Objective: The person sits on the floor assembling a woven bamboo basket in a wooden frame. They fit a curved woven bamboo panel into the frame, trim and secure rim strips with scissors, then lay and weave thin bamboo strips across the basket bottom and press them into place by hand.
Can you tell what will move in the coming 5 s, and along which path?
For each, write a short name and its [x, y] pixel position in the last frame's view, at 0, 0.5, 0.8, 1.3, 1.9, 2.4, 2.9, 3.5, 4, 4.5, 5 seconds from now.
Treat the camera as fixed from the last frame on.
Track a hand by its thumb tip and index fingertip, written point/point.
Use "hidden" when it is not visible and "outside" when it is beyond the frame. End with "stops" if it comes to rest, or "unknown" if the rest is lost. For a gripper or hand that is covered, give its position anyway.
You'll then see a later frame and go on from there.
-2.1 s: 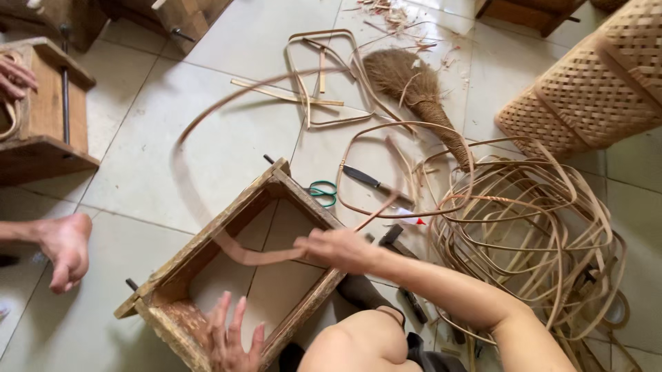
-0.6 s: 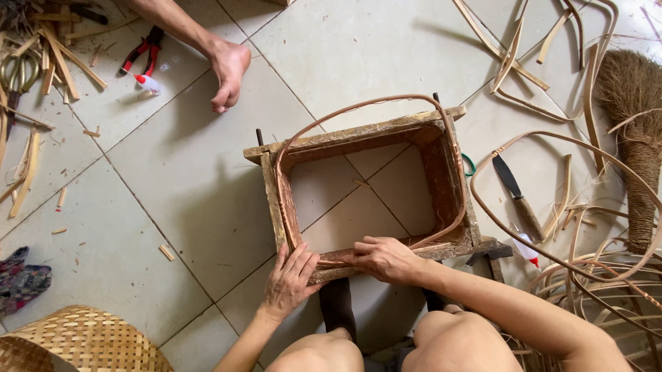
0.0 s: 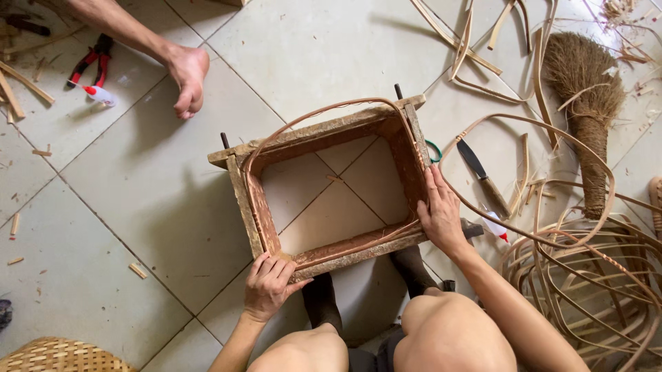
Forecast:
rectangular wooden frame: [331, 188] [334, 184] [335, 178] [336, 172] [333, 182] [329, 189] [329, 189] [329, 189] [329, 189] [329, 189] [338, 175]
bamboo rim hoop: [336, 184] [341, 179] [345, 173] [345, 167] [340, 176] [337, 190] [338, 194] [331, 197] [327, 200] [330, 193] [344, 175]
left hand: [308, 280]/[292, 263] [315, 270]/[297, 255] [322, 260]/[303, 246] [321, 252]/[302, 243] [316, 268]/[298, 254] [288, 244]/[274, 233] [253, 180]/[236, 185] [336, 138]/[333, 138] [339, 149]/[329, 137] [315, 171]/[309, 152] [310, 258]/[293, 239]
right hand: [420, 203]/[431, 167] [428, 218]/[426, 207] [441, 219]/[433, 206] [426, 225]/[439, 208] [476, 171]/[450, 154] [348, 127]/[335, 119] [359, 145]/[341, 138] [363, 145]/[348, 130] [404, 136]/[401, 103] [410, 129]/[403, 98] [464, 136]/[456, 120]

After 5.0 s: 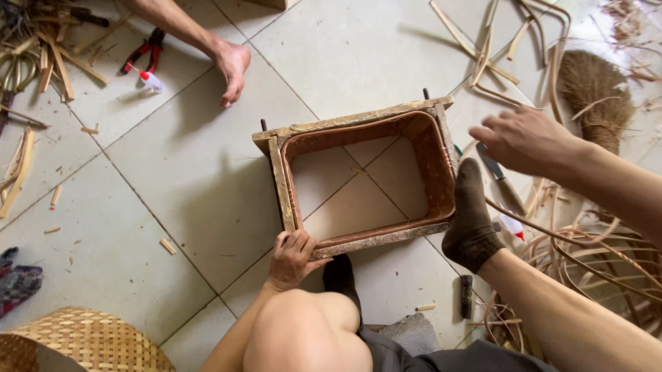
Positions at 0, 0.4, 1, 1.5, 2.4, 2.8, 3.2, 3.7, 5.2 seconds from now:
rectangular wooden frame: [362, 178] [360, 178] [361, 192] [361, 195] [361, 202] [361, 202] [353, 207] [365, 193] [358, 174]
bamboo rim hoop: [367, 180] [367, 180] [364, 197] [364, 201] [360, 212] [359, 210] [359, 210] [369, 225] hidden
bamboo rim hoop: [564, 178] [564, 178] [564, 178] [564, 178] [564, 178] [564, 178] [564, 178] hidden [382, 174]
left hand: [328, 259]/[312, 239] [329, 252]/[314, 237] [280, 163]/[275, 150] [276, 166]/[274, 155] [339, 167]/[333, 138] [300, 150]/[292, 134] [269, 233]/[266, 219] [254, 220]/[249, 213] [298, 152]/[309, 141]
right hand: [483, 146]/[476, 132] [460, 221]/[444, 201] [358, 146]/[353, 137] [356, 152]/[355, 146] [394, 190]/[396, 185] [443, 173]/[445, 159] [429, 187]/[427, 174] [462, 187]/[461, 177] [464, 223]/[446, 213]

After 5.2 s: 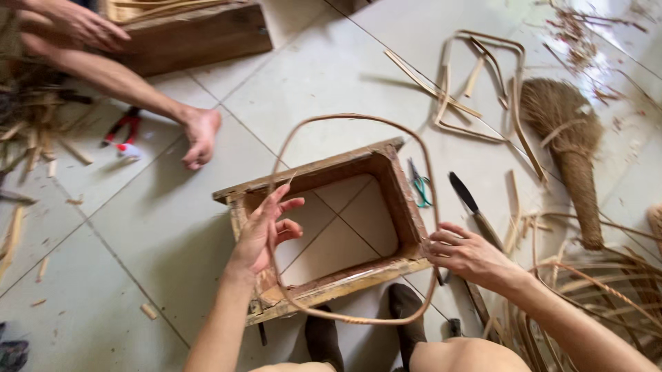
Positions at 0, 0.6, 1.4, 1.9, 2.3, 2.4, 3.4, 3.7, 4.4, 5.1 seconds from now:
rectangular wooden frame: [326, 229] [326, 229] [326, 229] [326, 229] [326, 229] [326, 229] [326, 225] [324, 224] [329, 224] [327, 216]
bamboo rim hoop: [354, 219] [337, 198] [350, 213] [339, 209] [342, 208] [338, 204] [333, 221] [332, 219] [338, 215] [336, 207]
left hand: [268, 205]/[281, 192] [249, 226]/[260, 214] [280, 257]/[285, 246] [284, 293]/[280, 275] [295, 314]/[284, 282] [297, 315]/[283, 286] [299, 316]/[282, 300] [301, 314]/[284, 298] [305, 305]/[289, 289] [311, 292]/[292, 279]
right hand: [446, 260]/[426, 251] [424, 225]/[400, 205] [348, 297]/[331, 285] [353, 289]/[338, 286] [355, 291]/[338, 287] [354, 283]/[336, 281] [418, 250]/[421, 213] [419, 246]/[421, 213] [429, 268]/[422, 250] [420, 246]/[425, 245]

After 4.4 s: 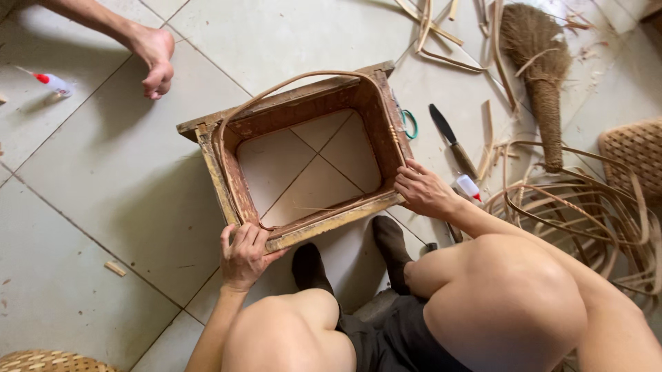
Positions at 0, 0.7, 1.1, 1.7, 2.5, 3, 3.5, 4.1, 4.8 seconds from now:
bamboo rim hoop: [310, 155] [308, 150] [307, 152] [307, 155] [308, 162] [309, 162] [301, 168] [299, 170] [307, 153]
left hand: [284, 247]/[266, 233] [289, 234]/[268, 223] [286, 238]/[268, 227] [283, 248]/[265, 237] [224, 152]/[206, 159] [260, 132]/[254, 118] [311, 119]/[303, 115] [306, 115]/[295, 102] [284, 247]/[263, 231]
right hand: [404, 202]/[397, 185] [393, 182]/[399, 181] [437, 180]/[423, 167] [309, 95]/[297, 92] [316, 120]/[301, 116] [319, 116]/[302, 107] [385, 123]/[389, 88] [382, 122]/[385, 90] [394, 127]/[395, 103]

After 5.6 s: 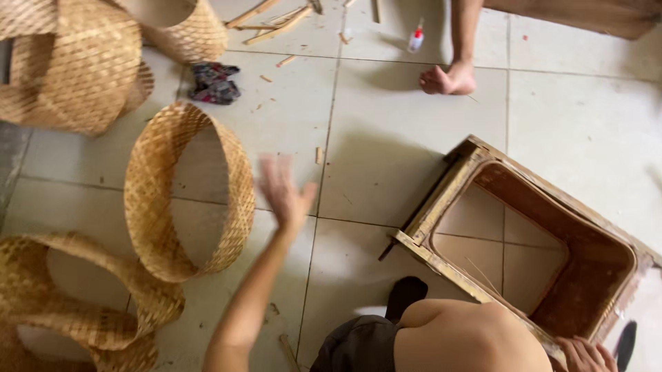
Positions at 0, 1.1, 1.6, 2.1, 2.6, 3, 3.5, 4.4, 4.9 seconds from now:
rectangular wooden frame: [522, 256] [541, 285] stops
woven bamboo panel ring: [188, 192] [534, 285] [533, 268] [533, 267] [408, 200] [407, 250] [463, 292] [457, 271] [461, 271]
left hand: [314, 186]/[288, 157] [467, 306]/[478, 310] [521, 256]/[568, 234] [541, 248]/[558, 240] [409, 116]/[414, 91] [380, 197]/[386, 165] [447, 269]/[447, 233] [471, 274]/[498, 244] [473, 267]/[490, 259]
right hand: [546, 347]/[556, 329] [656, 325]/outside [580, 265]/[571, 259] [568, 277]/[568, 261] [555, 272]/[548, 252] [521, 284]/[521, 263] [534, 315]/[524, 290] [482, 277]/[484, 274] [492, 279]/[493, 274]

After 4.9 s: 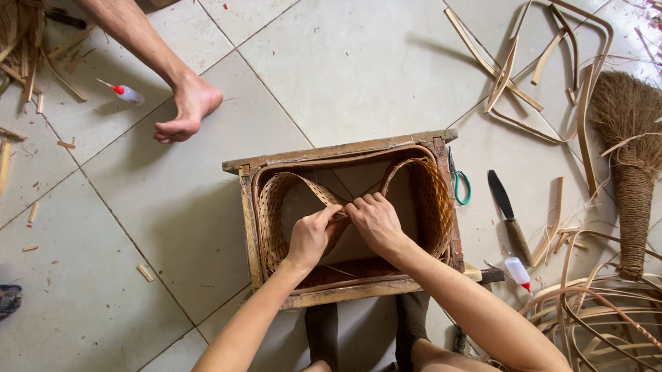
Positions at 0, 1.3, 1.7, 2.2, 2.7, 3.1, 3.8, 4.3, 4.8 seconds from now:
left hand: [335, 223]/[338, 207] [344, 219]/[345, 213] [345, 226]/[340, 193] [266, 184]/[257, 147] [274, 181]/[263, 142] [365, 220]/[365, 196] [346, 202]/[342, 209] [350, 186]/[347, 195] [369, 244]/[363, 206]
right hand: [357, 217]/[355, 212] [422, 221]/[419, 199] [403, 229]/[407, 197] [356, 200]/[347, 193] [396, 169]/[404, 131] [419, 172]/[424, 128] [429, 174]/[432, 127] [436, 165]/[431, 129] [408, 211]/[410, 170]

